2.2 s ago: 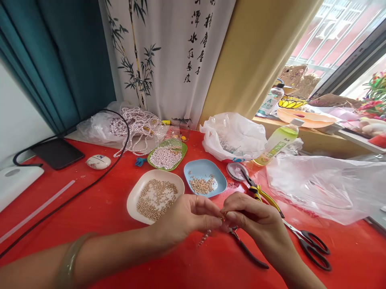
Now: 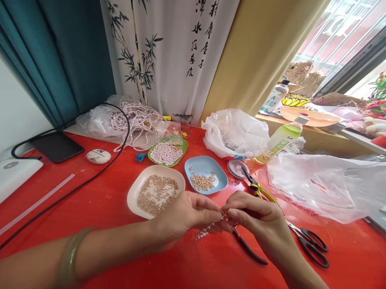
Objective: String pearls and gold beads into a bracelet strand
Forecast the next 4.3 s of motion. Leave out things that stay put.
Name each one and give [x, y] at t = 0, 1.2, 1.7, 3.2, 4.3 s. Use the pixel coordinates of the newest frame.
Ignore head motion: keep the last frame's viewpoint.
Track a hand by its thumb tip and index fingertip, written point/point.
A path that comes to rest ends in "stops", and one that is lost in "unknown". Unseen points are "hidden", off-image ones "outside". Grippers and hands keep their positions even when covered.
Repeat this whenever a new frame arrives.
left hand: [226, 216]/[228, 220] [225, 213]/[229, 218] [224, 213]/[229, 218] [223, 213]/[226, 218] [225, 210]/[227, 210]
right hand: [227, 211]/[224, 216] [226, 211]/[224, 218] [226, 210]/[224, 217] [224, 209]/[224, 216] [232, 207]/[226, 205]

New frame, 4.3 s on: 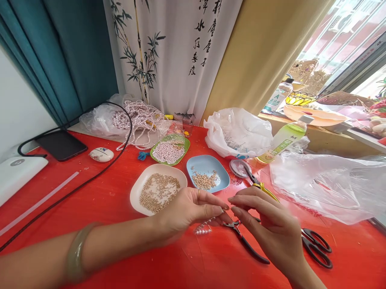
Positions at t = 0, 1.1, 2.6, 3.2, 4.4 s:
small dark-handled pliers: [239, 231] [239, 231] [239, 231] [241, 231] [242, 207]
left hand: [228, 209]/[230, 209] [227, 215]/[221, 216] [220, 212]/[218, 212] [217, 202]/[214, 202] [224, 200]/[219, 202]
right hand: [235, 206]/[229, 204] [232, 215]/[225, 215] [233, 209]/[225, 210] [241, 245]/[239, 222] [240, 208]/[225, 194]

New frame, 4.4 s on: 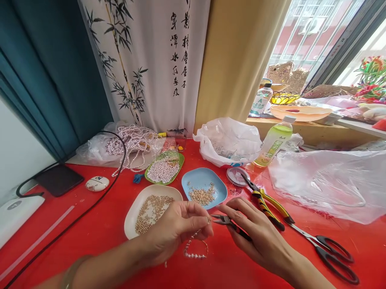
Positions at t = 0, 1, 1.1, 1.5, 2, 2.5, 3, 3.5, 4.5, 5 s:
pearl and gold bead bracelet strand: [190, 252] [189, 261] [188, 262] [187, 257] [184, 260] [182, 261] [184, 251] [185, 239] [188, 236] [188, 235]
small dark-handled pliers: [232, 222] [233, 228] [232, 229] [231, 235] [230, 241] [231, 243] [236, 224] [229, 225] stops
left hand: [211, 218]/[208, 221] [212, 229]/[206, 230] [213, 231]/[205, 232] [211, 237]/[207, 236] [206, 246]/[204, 245] [206, 246]/[205, 247] [208, 223]/[204, 226] [207, 214]/[202, 217] stops
right hand: [234, 223]/[217, 209] [238, 223]/[222, 213] [237, 224]/[222, 214] [237, 228]/[222, 221] [237, 233]/[223, 227] [237, 233]/[224, 228] [238, 224]/[221, 212] [233, 229]/[223, 227] [236, 229]/[225, 228] [237, 228]/[227, 226]

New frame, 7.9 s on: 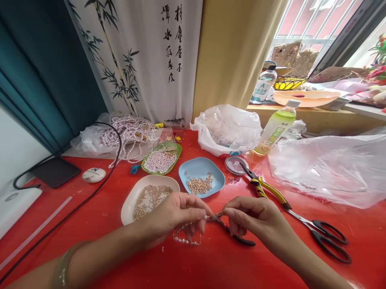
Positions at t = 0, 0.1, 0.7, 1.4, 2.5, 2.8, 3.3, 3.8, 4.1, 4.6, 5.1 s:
pearl and gold bead bracelet strand: [183, 238] [184, 239] [187, 239] [187, 237] [185, 222] [188, 226] [193, 225] [191, 226] [189, 223] [174, 191] [141, 144]
yellow and black pliers: [257, 181] [257, 181] [257, 181] [257, 181] [257, 181] [257, 181] [257, 181] [257, 181] [257, 181] [260, 184] [250, 205]
left hand: [208, 213]/[210, 216] [208, 214]/[210, 219] [209, 218]/[213, 218] [207, 215]/[215, 215] [199, 197]/[194, 197] [201, 196]/[195, 194] [202, 197]/[195, 196] [201, 198]/[194, 197] [196, 191]/[192, 190] [174, 167]/[174, 162] [138, 120]/[137, 115]
right hand: [225, 211]/[224, 225] [225, 209]/[225, 223] [226, 200]/[229, 214] [227, 196]/[227, 205] [271, 168]/[268, 169] [297, 194]/[303, 200] [301, 207]/[296, 206] [297, 207]/[296, 212] [304, 226]/[306, 226] [261, 193]/[259, 181] [256, 216]/[248, 202]

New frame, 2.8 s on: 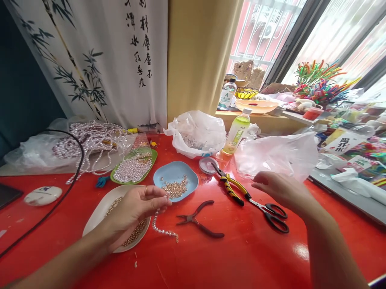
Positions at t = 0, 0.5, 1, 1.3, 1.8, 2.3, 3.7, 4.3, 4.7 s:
pearl and gold bead bracelet strand: [159, 230] [165, 228] [163, 229] [161, 227] [145, 197] [103, 153] [112, 143] [97, 141] [95, 138]
yellow and black pliers: [226, 179] [226, 179] [226, 179] [226, 179] [227, 179] [219, 199] [225, 195] stops
blue dish of gold beads: [176, 181] [176, 181] [176, 181] [176, 181] [176, 181] [176, 181] [181, 159] [174, 171] [174, 171]
cream dish of gold beads: [118, 218] [118, 218] [118, 218] [118, 218] [118, 218] [118, 218] [118, 218] [115, 216] [133, 210]
left hand: [171, 198]/[167, 197] [173, 199]/[168, 200] [172, 201]/[167, 200] [168, 194]/[164, 193] [145, 173]/[144, 169] [99, 127]/[96, 122] [117, 116]/[119, 114] [104, 115]/[107, 111] [99, 107]/[103, 104]
right hand: [253, 184]/[258, 188] [256, 194]/[253, 193] [253, 194]/[254, 198] [259, 208]/[261, 209] [228, 187]/[227, 176] [224, 208]/[218, 196] [194, 175]/[192, 182] [139, 232]/[144, 234] [151, 227]/[154, 234]

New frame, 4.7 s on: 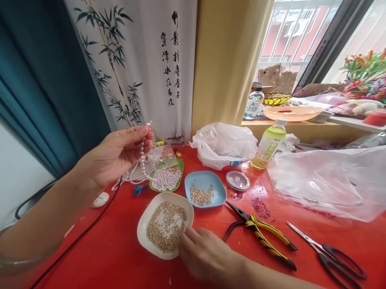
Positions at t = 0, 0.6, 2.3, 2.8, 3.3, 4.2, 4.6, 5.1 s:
pearl and gold bead bracelet strand: [143, 159] [163, 162] [195, 172] [197, 175] [194, 176] [191, 180] [189, 187] [191, 187]
large translucent plastic bag: [329, 182] [329, 182] [329, 182] [345, 162] [315, 161] [277, 161] [279, 161] [303, 152]
left hand: [147, 133]/[150, 131] [168, 146]/[170, 144] [201, 157]/[203, 154] [203, 160]/[207, 156] [201, 160]/[204, 155] [197, 163]/[196, 158] [195, 169]/[194, 165] [202, 174]/[200, 169]

